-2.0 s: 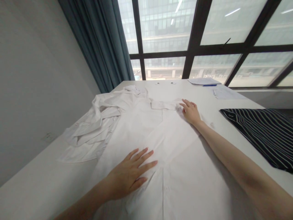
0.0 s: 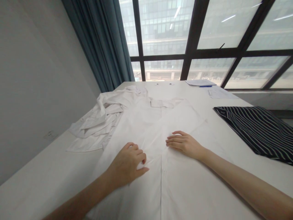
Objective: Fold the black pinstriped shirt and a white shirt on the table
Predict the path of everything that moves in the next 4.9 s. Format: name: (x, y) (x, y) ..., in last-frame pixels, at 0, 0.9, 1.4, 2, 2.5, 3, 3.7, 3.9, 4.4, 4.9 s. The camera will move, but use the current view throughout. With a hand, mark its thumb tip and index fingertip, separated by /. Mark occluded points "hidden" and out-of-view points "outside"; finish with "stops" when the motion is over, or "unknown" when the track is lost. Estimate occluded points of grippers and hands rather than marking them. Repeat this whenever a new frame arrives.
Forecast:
left hand: (147, 165)/(143, 165) (133, 172)/(141, 167) (138, 158)/(135, 163) (137, 156)/(136, 161) (136, 161)/(136, 164) (134, 170)/(137, 172) (141, 170)/(138, 173) (141, 173)/(145, 165) (137, 170)/(142, 167) (136, 166)/(141, 167)
right hand: (171, 147)/(165, 148) (167, 167)/(158, 166) (158, 179)/(148, 173) (158, 180)/(150, 178) (157, 183)/(145, 172) (157, 179)/(148, 172) (164, 161)/(161, 165) (166, 155)/(159, 157) (162, 163)/(155, 162) (159, 169)/(150, 164)

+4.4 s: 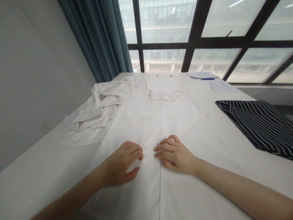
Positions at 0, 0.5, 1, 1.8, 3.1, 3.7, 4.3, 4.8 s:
left hand: (136, 165)/(141, 163) (135, 161)/(139, 163) (133, 162)/(137, 164) (131, 160)/(137, 165) (136, 165)/(136, 166) (138, 169)/(140, 167) (138, 172)/(141, 161) (143, 167)/(155, 155)
right hand: (162, 158)/(155, 158) (159, 164)/(149, 159) (158, 172)/(146, 161) (158, 174)/(146, 160) (158, 177)/(144, 165) (157, 176)/(145, 164) (164, 152)/(157, 150) (166, 148)/(158, 147)

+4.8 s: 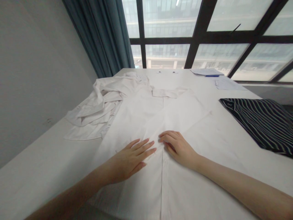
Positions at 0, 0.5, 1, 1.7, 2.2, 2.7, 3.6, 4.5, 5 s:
left hand: (144, 162)/(156, 151) (144, 161)/(156, 151) (145, 157)/(154, 144) (144, 160)/(156, 149) (144, 160)/(156, 149) (144, 161)/(156, 149) (143, 162)/(156, 150) (146, 167)/(156, 151) (99, 110)/(96, 102)
right hand: (167, 144)/(159, 143) (167, 144)/(160, 143) (167, 144)/(159, 144) (160, 148)/(152, 139) (166, 132)/(157, 127) (163, 127)/(162, 126) (176, 104)/(176, 99) (196, 117)/(194, 111) (198, 116)/(195, 112)

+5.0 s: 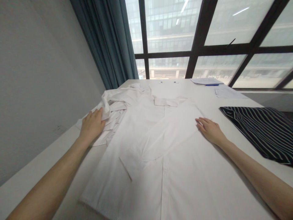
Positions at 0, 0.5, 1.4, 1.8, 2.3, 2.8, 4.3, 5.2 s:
left hand: (106, 119)/(104, 112) (132, 112)/(135, 112) (140, 113)/(142, 106) (131, 110)/(135, 105) (144, 125)/(149, 118) (144, 124)/(150, 118) (139, 122)/(148, 118) (145, 113)/(147, 111)
right hand: (197, 124)/(195, 120) (196, 124)/(192, 120) (194, 139)/(182, 119) (196, 150)/(180, 134) (197, 147)/(185, 138) (183, 160)/(180, 158) (185, 140)/(173, 130) (170, 157)/(161, 146)

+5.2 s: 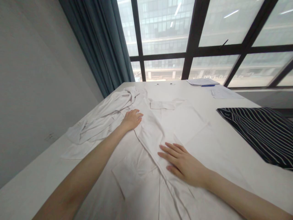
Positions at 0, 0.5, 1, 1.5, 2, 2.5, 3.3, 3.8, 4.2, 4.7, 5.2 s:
white button-up shirt: (161, 151) (161, 147) (160, 148) (159, 147) (159, 147) (159, 148) (160, 153) (160, 157) stops
left hand: (141, 118)/(143, 116) (140, 105)/(141, 103) (139, 101)/(138, 101) (145, 105)/(145, 105) (145, 108)/(142, 103) (140, 115)/(140, 110) (160, 136)/(161, 129) (168, 164)/(172, 148) (164, 159)/(171, 155) (161, 155)/(162, 139) (138, 130)/(139, 123)
right hand: (167, 168)/(158, 155) (182, 141)/(173, 138) (179, 142)/(173, 138) (178, 143)/(172, 139) (179, 144)/(172, 142) (178, 143)/(172, 142) (185, 150)/(178, 142) (197, 159)/(188, 153) (186, 177)/(176, 168) (188, 186)/(173, 178) outside/(180, 213)

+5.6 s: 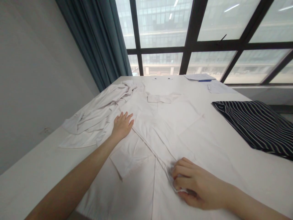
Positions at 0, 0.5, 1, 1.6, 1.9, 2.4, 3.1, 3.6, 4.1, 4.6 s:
left hand: (132, 120)/(132, 115) (129, 120)/(131, 114) (133, 121)/(133, 115) (135, 122)/(133, 115) (152, 132)/(153, 122) (145, 115)/(143, 107) (158, 119)/(155, 111) (150, 107)/(144, 101) (149, 110)/(149, 106) (160, 128)/(158, 118)
right hand: (180, 194)/(180, 196) (181, 178)/(184, 183) (188, 149)/(185, 142) (190, 150)/(186, 143) (175, 175)/(163, 160) (176, 177)/(163, 159) (176, 177)/(163, 159) (176, 176)/(163, 158) (176, 177)/(163, 159) (180, 161)/(171, 160)

